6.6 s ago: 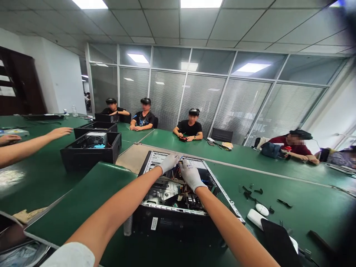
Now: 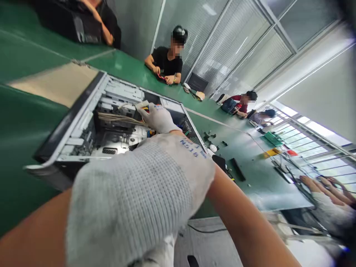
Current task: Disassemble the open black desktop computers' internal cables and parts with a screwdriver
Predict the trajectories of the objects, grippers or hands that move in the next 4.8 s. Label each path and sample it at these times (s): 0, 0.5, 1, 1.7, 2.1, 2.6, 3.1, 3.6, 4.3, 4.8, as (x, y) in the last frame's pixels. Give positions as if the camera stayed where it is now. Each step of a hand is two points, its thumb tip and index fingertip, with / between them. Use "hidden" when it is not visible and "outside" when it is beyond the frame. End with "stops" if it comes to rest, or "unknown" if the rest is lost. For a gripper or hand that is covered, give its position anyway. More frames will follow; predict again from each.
bundle of multicolored power cables: hidden (131, 103) (146, 103) (169, 102) (168, 108) (180, 107) (181, 115) (158, 125) (158, 116) (159, 116)

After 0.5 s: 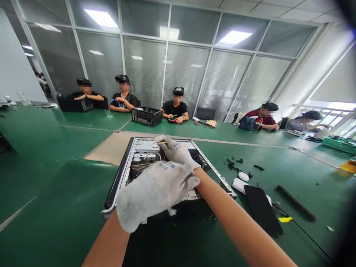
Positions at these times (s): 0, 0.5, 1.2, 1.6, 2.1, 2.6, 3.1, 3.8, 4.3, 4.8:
bundle of multicolored power cables: (153, 156) (162, 157) (174, 157) (175, 159) (182, 158) (184, 162) (173, 169) (172, 161) (173, 161) (175, 159)
left hand: (188, 182)/(187, 175) (156, 153)/(158, 146) (161, 149)/(174, 145) (160, 159)/(178, 150) (178, 151)/(186, 138) (178, 156)/(186, 149) (171, 159)/(180, 153) (159, 171)/(170, 169) (157, 170)/(167, 168) (160, 173)/(169, 169)
right hand: (162, 150)/(160, 145) (162, 159)/(161, 157) (175, 147)/(165, 140) (171, 150)/(166, 144) (182, 149)/(180, 141) (180, 152)/(180, 149) (180, 167)/(179, 163) (184, 170)/(178, 173) (180, 164)/(177, 160) (182, 155)/(179, 150)

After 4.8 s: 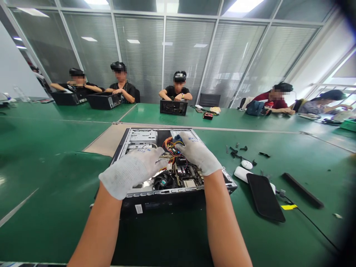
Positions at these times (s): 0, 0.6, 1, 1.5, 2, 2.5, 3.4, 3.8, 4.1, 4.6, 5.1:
bundle of multicolored power cables: (170, 148) (171, 148) (171, 151) (167, 154) (168, 155) (167, 153) (167, 155) (165, 155) (165, 155) (168, 157) (168, 158)
left hand: (153, 164)/(163, 160) (167, 165)/(172, 154) (161, 149)/(166, 137) (159, 141)/(163, 135) (163, 143)/(166, 134) (161, 141)/(162, 135) (157, 140)/(153, 138) (157, 141)/(153, 138) (159, 137)/(156, 136) (167, 155)/(172, 145) (164, 156)/(169, 145)
right hand: (178, 144)/(175, 139) (184, 139)/(178, 135) (177, 137)/(171, 136) (168, 139)/(167, 139) (166, 142)/(166, 142) (170, 141)/(165, 136) (165, 146)/(161, 142) (168, 146)/(162, 144) (166, 145)/(165, 143) (173, 142)/(168, 144) (169, 150)/(165, 151)

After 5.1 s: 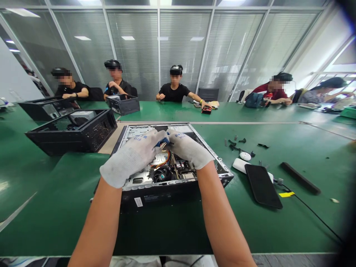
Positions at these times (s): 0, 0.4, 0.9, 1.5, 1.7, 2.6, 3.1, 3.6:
open black desktop computer case with silver rim: (163, 171) (163, 171) (163, 171) (163, 171) (163, 171) (163, 171) (163, 171) (154, 168)
bundle of multicolored power cables: (165, 152) (163, 152) (164, 153) (164, 153) (164, 154) (167, 143) (163, 132) (159, 121)
left hand: (160, 149)/(164, 139) (161, 138)/(155, 133) (155, 144)/(153, 137) (157, 142)/(155, 135) (160, 146)/(160, 137) (148, 159)/(156, 152) unknown
right hand: (166, 144)/(162, 146) (162, 144)/(158, 145) (161, 142)/(162, 143) (163, 141)/(162, 142) (163, 142)/(161, 142) (154, 170)/(152, 165) unknown

